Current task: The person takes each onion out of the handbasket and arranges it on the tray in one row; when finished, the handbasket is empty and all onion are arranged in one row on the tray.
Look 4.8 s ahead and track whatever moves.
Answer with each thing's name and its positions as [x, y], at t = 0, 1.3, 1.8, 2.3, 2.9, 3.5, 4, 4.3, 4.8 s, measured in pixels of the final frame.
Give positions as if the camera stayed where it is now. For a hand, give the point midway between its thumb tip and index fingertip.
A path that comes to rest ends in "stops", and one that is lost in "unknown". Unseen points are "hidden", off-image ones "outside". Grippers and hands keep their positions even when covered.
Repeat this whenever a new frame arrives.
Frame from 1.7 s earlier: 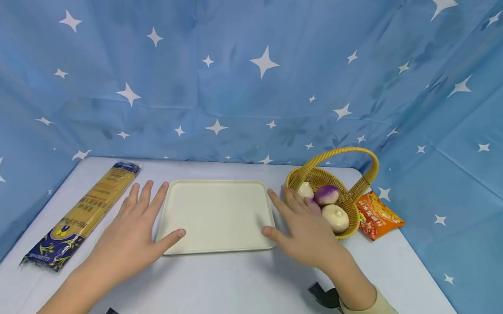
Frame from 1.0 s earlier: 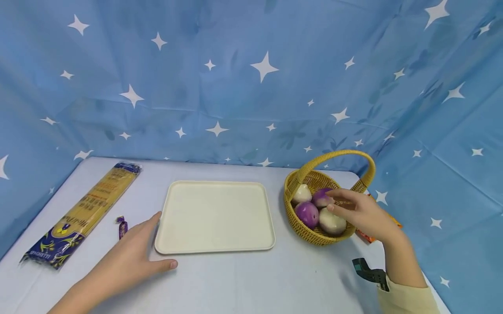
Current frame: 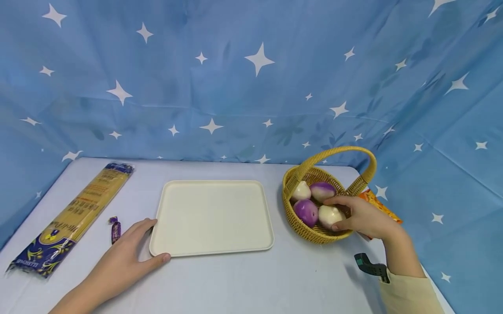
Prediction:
white and purple onion: [331, 217] [336, 210] [338, 207] [329, 209] [303, 203] [257, 180] [222, 166] [203, 164] [179, 170]
right hand: [331, 215] [335, 208] [338, 206] [329, 209] [304, 204] [258, 178] [223, 162] [203, 159] [178, 165]

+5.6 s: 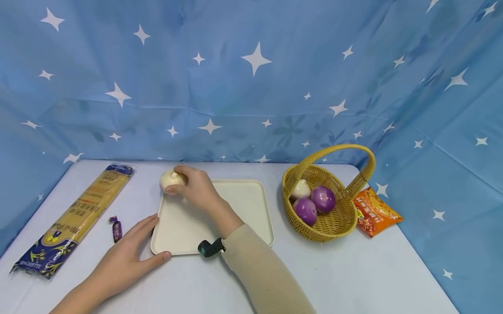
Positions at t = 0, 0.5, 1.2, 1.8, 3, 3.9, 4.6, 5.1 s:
right hand: [172, 178] [172, 182] [175, 181] [173, 181] [168, 158] [189, 152] [241, 152] [280, 160]

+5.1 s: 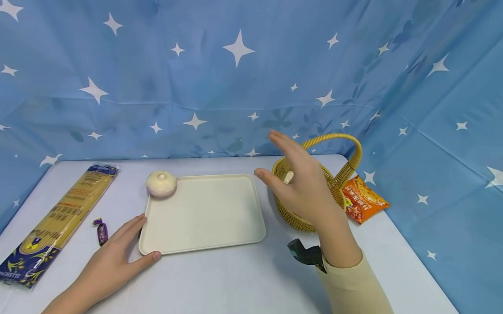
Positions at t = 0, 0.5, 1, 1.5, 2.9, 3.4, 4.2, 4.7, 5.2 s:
white onion: [288, 180] [288, 180] [288, 180] [288, 180] [289, 180] [289, 182] [294, 174] [300, 172] [306, 170]
right hand: [266, 154] [299, 155] [320, 155] [308, 159] [291, 177] [291, 178] [297, 169] [303, 167] [310, 166]

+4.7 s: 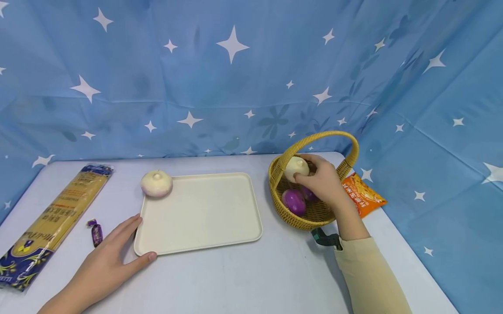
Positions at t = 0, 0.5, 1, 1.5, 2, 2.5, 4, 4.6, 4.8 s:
white onion: [296, 170] [302, 168] [309, 171] [317, 173] [287, 172] [253, 161] [185, 179] stops
right hand: [300, 165] [307, 164] [313, 167] [323, 170] [294, 169] [257, 157] [190, 173] stops

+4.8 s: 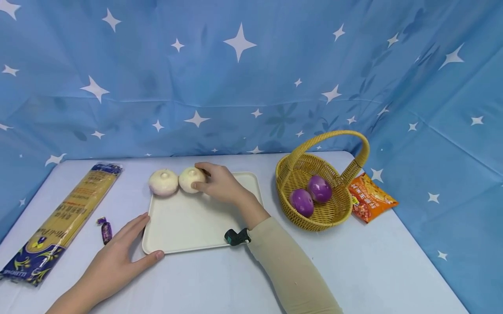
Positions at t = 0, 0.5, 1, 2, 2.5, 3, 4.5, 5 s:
right hand: [196, 175] [195, 179] [195, 180] [198, 180] [191, 182] [192, 184] [287, 198] [314, 187]

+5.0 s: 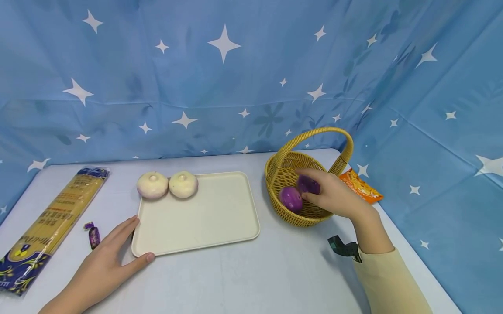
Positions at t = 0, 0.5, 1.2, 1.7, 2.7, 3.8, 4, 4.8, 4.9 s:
purple and white onion: [309, 185] [310, 184] [309, 182] [310, 176] [312, 172] [300, 175] [294, 177] [255, 172] [248, 171]
right hand: [302, 184] [308, 186] [309, 181] [311, 176] [315, 172] [304, 177] [298, 178] [258, 175] [251, 173]

